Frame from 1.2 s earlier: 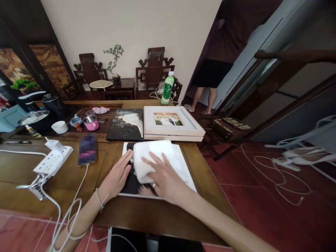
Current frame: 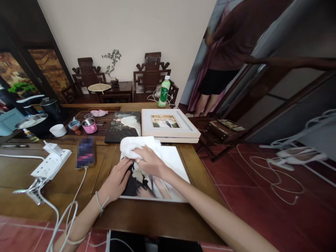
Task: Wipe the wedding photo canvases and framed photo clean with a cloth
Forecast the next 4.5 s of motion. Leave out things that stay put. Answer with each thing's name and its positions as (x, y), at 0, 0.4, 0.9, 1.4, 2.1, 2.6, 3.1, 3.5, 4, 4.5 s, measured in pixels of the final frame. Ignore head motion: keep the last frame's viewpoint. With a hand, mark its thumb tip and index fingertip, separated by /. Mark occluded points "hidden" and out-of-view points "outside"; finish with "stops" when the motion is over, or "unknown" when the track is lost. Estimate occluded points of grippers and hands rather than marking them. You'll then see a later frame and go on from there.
white folded cloth: (141, 148) (171, 154) (182, 196) (173, 153) (179, 193) (169, 155) (179, 208) (165, 155) (162, 199) (160, 156)
right hand: (139, 160)/(129, 158) (174, 165)/(163, 163) (187, 227)/(187, 234) (175, 170)/(169, 171) (190, 222)/(185, 228) (172, 173)/(165, 173) (195, 241)/outside (168, 172)/(161, 171) (164, 230)/(162, 237) (158, 172)/(150, 169)

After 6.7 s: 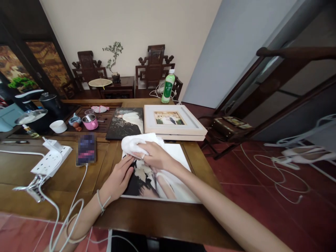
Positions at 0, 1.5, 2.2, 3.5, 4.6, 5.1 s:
white folded cloth: (142, 145) (178, 155) (188, 196) (181, 209) (174, 205) (161, 150)
right hand: (136, 152)/(137, 157) (179, 168)/(177, 171) (202, 231)/(199, 240) (188, 242)/outside (179, 241)/(174, 244) (157, 165)/(149, 162)

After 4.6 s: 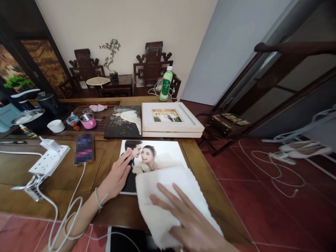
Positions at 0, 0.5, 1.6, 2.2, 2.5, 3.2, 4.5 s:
white folded cloth: (171, 201) (158, 148) (167, 156) (156, 198) (168, 168) (156, 146) (174, 148)
right hand: (175, 236)/(171, 239) (155, 162)/(147, 159) (163, 171)/(157, 169) (171, 232)/(154, 233) (174, 187)/(170, 190) (153, 154)/(154, 159) (170, 157)/(171, 160)

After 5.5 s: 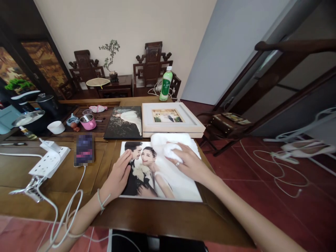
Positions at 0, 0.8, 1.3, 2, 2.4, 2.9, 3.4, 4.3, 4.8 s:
white folded cloth: (174, 148) (176, 177) (166, 155) (163, 154) (153, 161) (169, 183) (143, 147) (183, 198) (172, 149)
right hand: (170, 158)/(168, 160) (185, 202)/(180, 208) (168, 171)/(160, 172) (160, 167)/(154, 167) (154, 183)/(143, 182) (184, 209)/(175, 212) (136, 149)/(137, 155) (195, 232)/(194, 238) (172, 161)/(170, 162)

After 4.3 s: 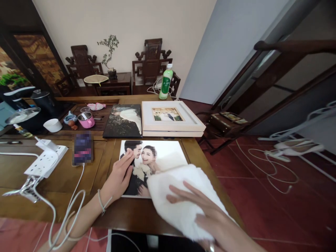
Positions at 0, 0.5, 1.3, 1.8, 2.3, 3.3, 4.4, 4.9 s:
white folded cloth: (184, 197) (173, 148) (169, 177) (164, 161) (172, 170) (165, 158) (185, 205) (175, 148)
right hand: (197, 231)/(195, 238) (173, 160)/(170, 161) (180, 199)/(171, 201) (162, 184)/(157, 186) (173, 192)/(162, 194) (177, 178)/(164, 179) (202, 238)/outside (183, 164)/(170, 163)

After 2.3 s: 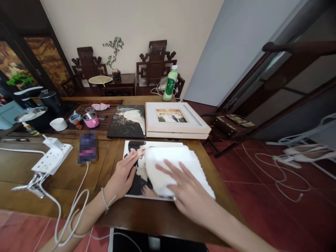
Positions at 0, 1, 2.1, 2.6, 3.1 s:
white folded cloth: (176, 171) (169, 159) (190, 207) (179, 149) (183, 205)
right hand: (177, 193)/(166, 194) (182, 179)/(168, 179) (206, 240)/outside (188, 165)/(174, 164) (193, 238)/(186, 249)

